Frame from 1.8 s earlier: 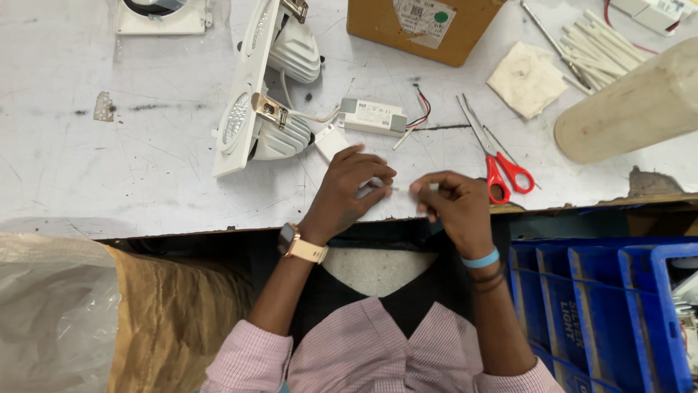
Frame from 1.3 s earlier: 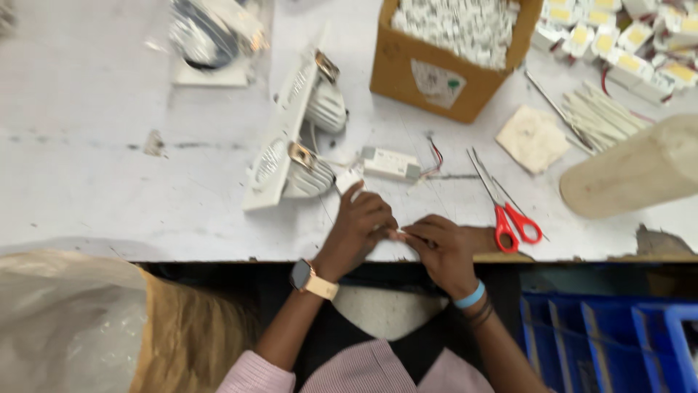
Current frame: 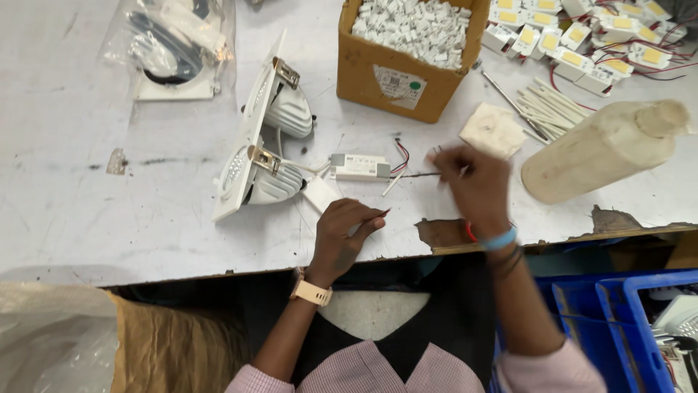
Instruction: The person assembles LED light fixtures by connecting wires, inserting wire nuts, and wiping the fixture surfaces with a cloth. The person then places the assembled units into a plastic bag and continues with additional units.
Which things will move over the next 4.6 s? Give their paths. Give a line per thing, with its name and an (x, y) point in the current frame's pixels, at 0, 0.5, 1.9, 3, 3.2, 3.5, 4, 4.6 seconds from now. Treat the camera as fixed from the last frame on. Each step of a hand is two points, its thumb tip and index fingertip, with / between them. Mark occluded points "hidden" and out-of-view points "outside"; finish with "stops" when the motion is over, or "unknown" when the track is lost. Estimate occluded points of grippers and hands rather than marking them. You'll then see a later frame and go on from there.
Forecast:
plain white LED driver: (322, 195) (321, 193) (325, 190) (329, 190) (329, 190) (326, 188) (306, 207) (306, 207)
labelled white LED driver with grey ends: (360, 167) (360, 167) (360, 167) (360, 167) (360, 167) (360, 167) (348, 161) (343, 181)
thin white wire sleeve: (373, 228) (353, 225) (348, 225) (353, 230) (354, 231) (335, 237) (306, 248) (306, 248)
thin white wire sleeve: (393, 183) (393, 183) (393, 183) (393, 183) (393, 183) (393, 183) (407, 179) (425, 175)
small white wire connector: hidden hidden (397, 211) (394, 216) (393, 219) (384, 217) hidden hidden
left hand: (386, 222)/(384, 214) (373, 221)/(370, 213) (372, 222)/(371, 217) (376, 225)/(375, 223) (377, 224)/(374, 225) (371, 222)/(367, 221) (398, 173)/(390, 168) (387, 205)/(391, 195)
right hand: (430, 158)/(433, 160) (409, 48)/(426, 47) (394, 218)/(386, 213) (394, 219)/(386, 216) (394, 222)/(386, 218) (385, 221)/(381, 212) (401, 195)/(400, 185) (427, 176)/(425, 166)

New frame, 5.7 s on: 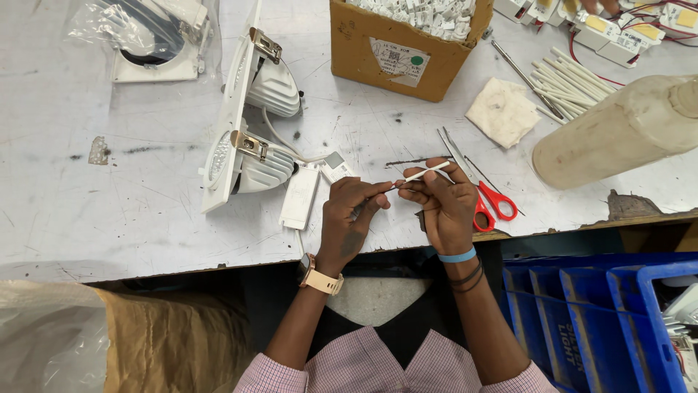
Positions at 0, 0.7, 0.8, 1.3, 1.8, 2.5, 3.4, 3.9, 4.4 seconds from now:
thin white wire sleeve: (428, 171) (426, 173) (426, 172) (427, 185) (427, 179) (425, 199) (373, 214) hidden hidden
left hand: (388, 197)/(391, 184) (389, 197)/(392, 185) (388, 199)/(393, 186) (388, 200)/(395, 191) (388, 197)/(395, 191) (381, 214)/(383, 209) (353, 209)/(376, 178) (408, 219)/(412, 205) (391, 199)/(390, 190)
right hand: (435, 173)/(427, 163) (432, 173)/(426, 165) (430, 173)/(425, 166) (433, 182)/(425, 181) (433, 179)/(426, 170) (415, 204)/(416, 194) (379, 217)/(387, 214) (418, 210)/(417, 211) (437, 22)/(437, 13)

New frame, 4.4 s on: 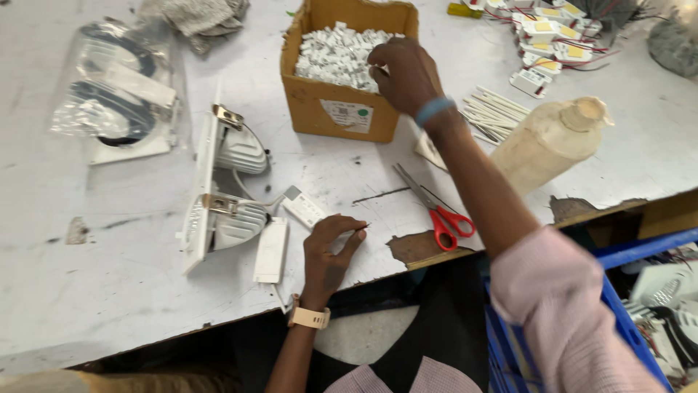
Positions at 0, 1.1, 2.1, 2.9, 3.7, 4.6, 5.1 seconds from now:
white twin-spot LED fixture: (216, 180) (216, 180) (216, 180) (216, 180) (216, 180) (221, 179) (278, 205)
labelled white LED driver with grey ends: (306, 209) (311, 206) (308, 208) (310, 209) (312, 209) (313, 206) (351, 154)
thin white wire sleeve: hidden hidden (345, 232) hidden hidden (357, 231) (389, 153)
small white wire connector: hidden hidden (379, 220) (377, 229) (385, 235) hidden hidden
folded off-white cloth: (429, 151) (429, 151) (429, 151) (429, 151) (429, 151) (429, 151) (438, 135)
left hand: (364, 232)/(361, 225) (361, 223)/(355, 214) (362, 231)/(358, 225) (370, 233)/(365, 229) (373, 247)/(372, 239) (264, 241)/(207, 224) (235, 204)/(180, 187)
right hand: (377, 78)/(376, 71) (380, 65)/(388, 61) (379, 226)/(378, 211) (379, 229)/(373, 225) (384, 240)/(378, 232) (369, 253)/(366, 237) (433, 151)/(449, 146)

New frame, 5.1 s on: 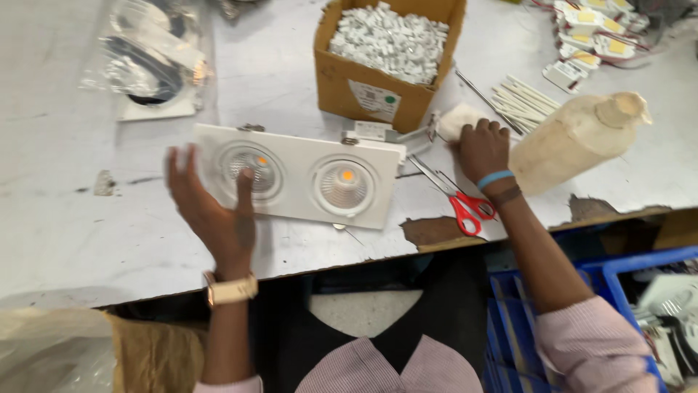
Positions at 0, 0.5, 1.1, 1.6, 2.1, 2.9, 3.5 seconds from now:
white twin-spot LED fixture: (297, 177) (336, 192) (363, 188) (373, 192) (366, 180) (381, 176) (358, 178)
folded off-white cloth: (461, 122) (454, 171) (370, 132) (265, 165) (250, 180) (217, 196) (318, 206)
left hand: (256, 171)/(206, 148) (273, 202)/(262, 188) (291, 279)/(263, 191) (318, 229)/(304, 197) (318, 212)/(308, 186) (322, 223)/(314, 198) (298, 215)/(284, 185)
right hand: (454, 139)/(471, 135) (502, 170)/(488, 154) (377, 161)/(366, 124) (302, 203)/(277, 163) (283, 207)/(253, 177) (270, 220)/(248, 189) (353, 224)/(329, 185)

